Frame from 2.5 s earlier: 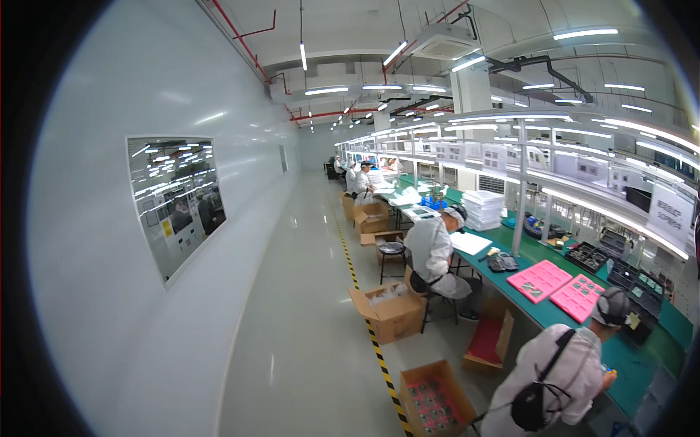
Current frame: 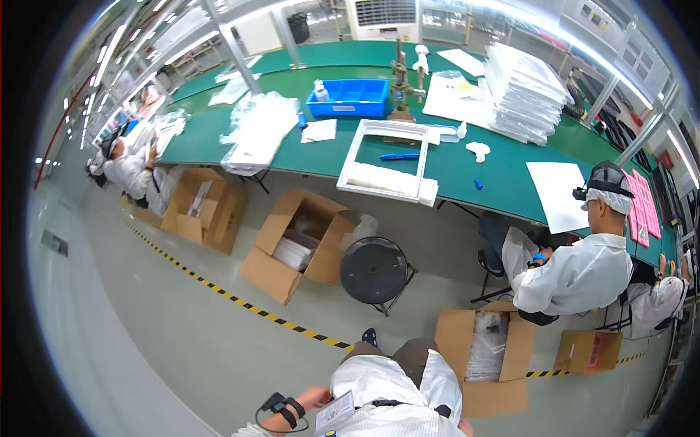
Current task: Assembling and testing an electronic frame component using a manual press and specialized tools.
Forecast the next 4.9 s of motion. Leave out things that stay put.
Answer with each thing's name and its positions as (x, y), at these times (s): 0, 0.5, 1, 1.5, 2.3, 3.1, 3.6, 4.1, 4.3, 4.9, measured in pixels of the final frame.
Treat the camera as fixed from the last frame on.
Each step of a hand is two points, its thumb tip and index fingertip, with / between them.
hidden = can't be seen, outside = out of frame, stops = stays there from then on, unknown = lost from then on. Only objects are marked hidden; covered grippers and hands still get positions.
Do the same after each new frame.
blue pen-shaped tester: (399, 156) (399, 156) (399, 156) (399, 156) (409, 164) (410, 153) (443, 138) (456, 163) (452, 166) (412, 120)
white rectangular plastic frame: (385, 160) (385, 160) (385, 160) (385, 160) (385, 160) (385, 160) (397, 152) (404, 169) (404, 170) (407, 159)
left hand: (326, 391)/(331, 398) (361, 352)/(361, 360) (371, 251)/(368, 253) (370, 230)/(372, 228) (392, 172)/(397, 166) (405, 152)/(410, 150) (380, 137)/(386, 131) (378, 141)/(385, 138) (378, 139)/(383, 138) (400, 125)/(405, 119)
right hand: (452, 420)/(454, 420) (465, 339)/(462, 343) (435, 316)/(435, 321) (454, 261)/(453, 255) (461, 173)/(463, 169) (407, 160)/(408, 148) (440, 137)/(439, 131) (450, 167)/(456, 169) (449, 172)/(455, 173) (408, 128)/(412, 124)

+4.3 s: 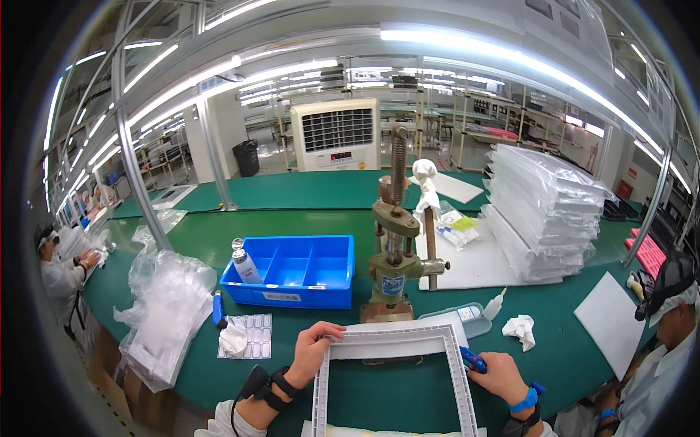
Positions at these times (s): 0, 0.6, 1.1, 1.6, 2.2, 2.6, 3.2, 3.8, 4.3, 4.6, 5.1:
blue pen-shaped tester: (472, 359) (408, 321) (400, 316) (437, 338) (436, 336) (438, 341) stops
thin silver metal rod: hidden hidden hidden (377, 331) (377, 333) (381, 336) (383, 338) (385, 340) (386, 342) (386, 344) (376, 344)
left hand: (332, 341)/(341, 338) (382, 337)/(393, 321) (345, 307)/(350, 290) (383, 341)/(386, 327) (386, 341)/(389, 328) (389, 343)/(394, 331) (392, 345)/(397, 333) (393, 346)/(399, 334) (396, 349)/(400, 336) (393, 353)/(398, 338) (391, 351)/(388, 341)
right hand: (469, 372)/(478, 368) (405, 342)/(410, 328) (415, 332)/(413, 317) (437, 350)/(434, 326) (438, 350)/(434, 328) (440, 351)/(439, 333) (443, 352)/(441, 333) stops

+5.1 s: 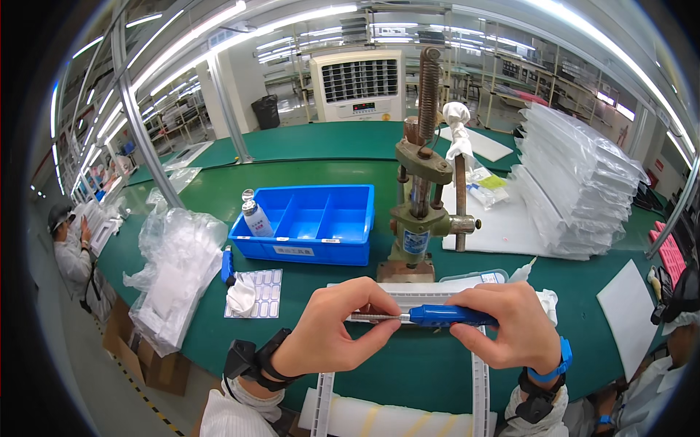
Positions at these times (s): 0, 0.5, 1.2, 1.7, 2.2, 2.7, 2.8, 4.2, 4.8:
blue pen-shaped tester: (452, 317) (478, 287) (459, 295) (460, 315) (416, 342) (416, 339) (407, 333) (407, 347) (411, 338)
thin silver metal rod: (376, 317) (369, 300) (386, 289) (388, 300) (374, 278) (362, 280) (358, 288) (365, 284) (358, 267)
left hand: (394, 326)/(391, 314) (388, 309)/(387, 293) (383, 300)/(392, 282) (382, 305)/(396, 290) (352, 264)/(364, 255) (340, 267)/(351, 255) (334, 274)/(345, 258) (351, 275)/(358, 255) (341, 257)/(350, 242)
right hand: (458, 331)/(457, 311) (476, 296)/(456, 288) (473, 280)/(435, 278) (481, 280)/(429, 292) (410, 340)/(399, 325) (410, 342)/(401, 324) (405, 352)/(399, 322) (404, 348)/(379, 338) (418, 324)/(386, 326)

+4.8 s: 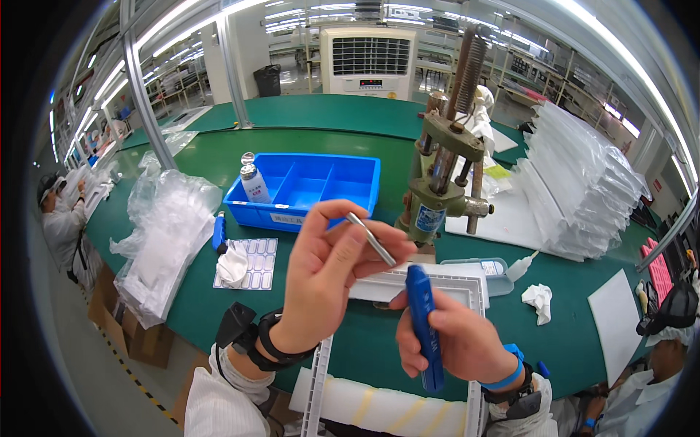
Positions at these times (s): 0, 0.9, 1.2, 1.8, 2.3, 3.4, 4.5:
blue pen-shaped tester: (424, 327) (487, 300) (494, 309) (539, 292) (526, 287) (493, 279) (488, 269)
blue tester battery cover: hidden (441, 329) (438, 341) (434, 348) (429, 336) (422, 306) (423, 290)
thin silver metal rod: (371, 239) hidden hidden hidden hidden (410, 343) hidden
left hand: (352, 226)/(363, 209) (443, 354)/(428, 340) (444, 361)/(417, 354) (438, 369)/(423, 357) (432, 354)/(421, 349) (405, 312)/(444, 301) (412, 299)/(439, 291)
right hand: (435, 310)/(395, 310) (517, 290)/(517, 264) (523, 301)/(522, 279) (578, 262)/(573, 251) (550, 268)/(548, 238) (462, 313)/(508, 213) (448, 311)/(479, 229)

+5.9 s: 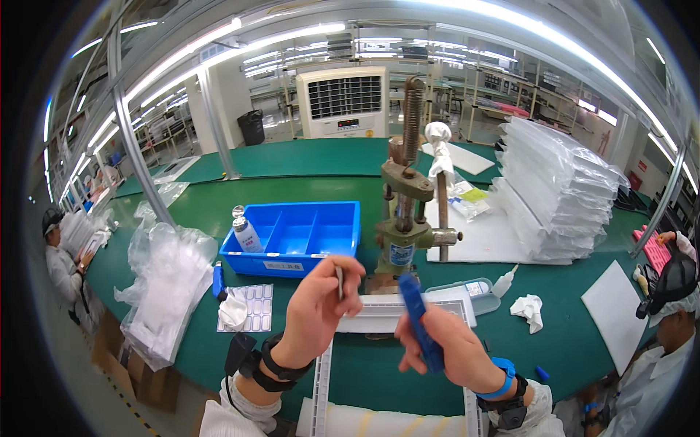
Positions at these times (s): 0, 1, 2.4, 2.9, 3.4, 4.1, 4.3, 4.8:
blue pen-shaped tester: (421, 322) (398, 340) (413, 364) stops
thin silver metal rod: (340, 283) (352, 282) (370, 354) stops
left hand: (335, 276)/(356, 272) (336, 276)/(353, 245) (375, 363)/(383, 354) stops
right hand: (422, 318)/(399, 323) (399, 334)/(390, 354) (413, 373)/(410, 364) stops

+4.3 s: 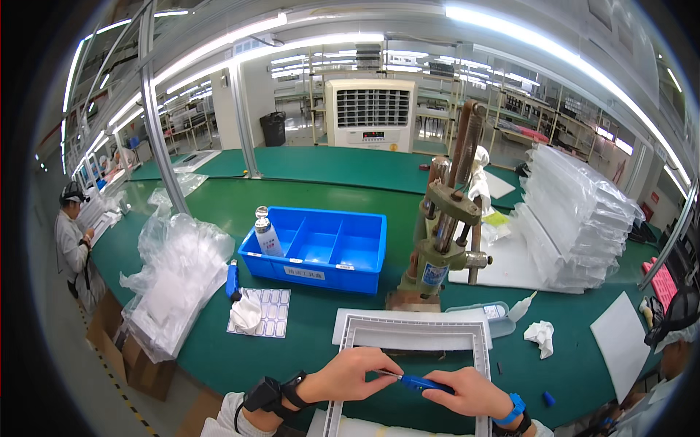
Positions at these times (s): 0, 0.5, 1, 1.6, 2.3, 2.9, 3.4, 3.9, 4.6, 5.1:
blue pen-shaped tester: (428, 385) (427, 384) (450, 367) (429, 362) (451, 374) (463, 380) (461, 375) (446, 385) (434, 392) (431, 394)
thin silver metal rod: (387, 374) (388, 372) (413, 374) hidden hidden hidden hidden (445, 397) hidden hidden
small dark magnet piece: hidden hidden hidden hidden hidden hidden hidden (432, 361) (411, 327) (417, 331)
left hand: (394, 380)/(400, 374) (391, 380)/(399, 372) (410, 377)/(419, 371) (411, 378)/(424, 367) (428, 392)/(439, 382) (442, 392)/(440, 385) (440, 359)/(442, 358) (424, 362)/(430, 356) (404, 329)/(409, 322) (414, 331)/(416, 327)
right hand: (426, 395)/(425, 386) (427, 392)/(425, 383) (434, 384)/(429, 362) (426, 376)/(430, 365) (441, 389)/(446, 381) (451, 393)/(456, 383) (452, 394)/(452, 392) (444, 385)/(434, 395) (432, 398)/(435, 408) (431, 402)/(435, 408)

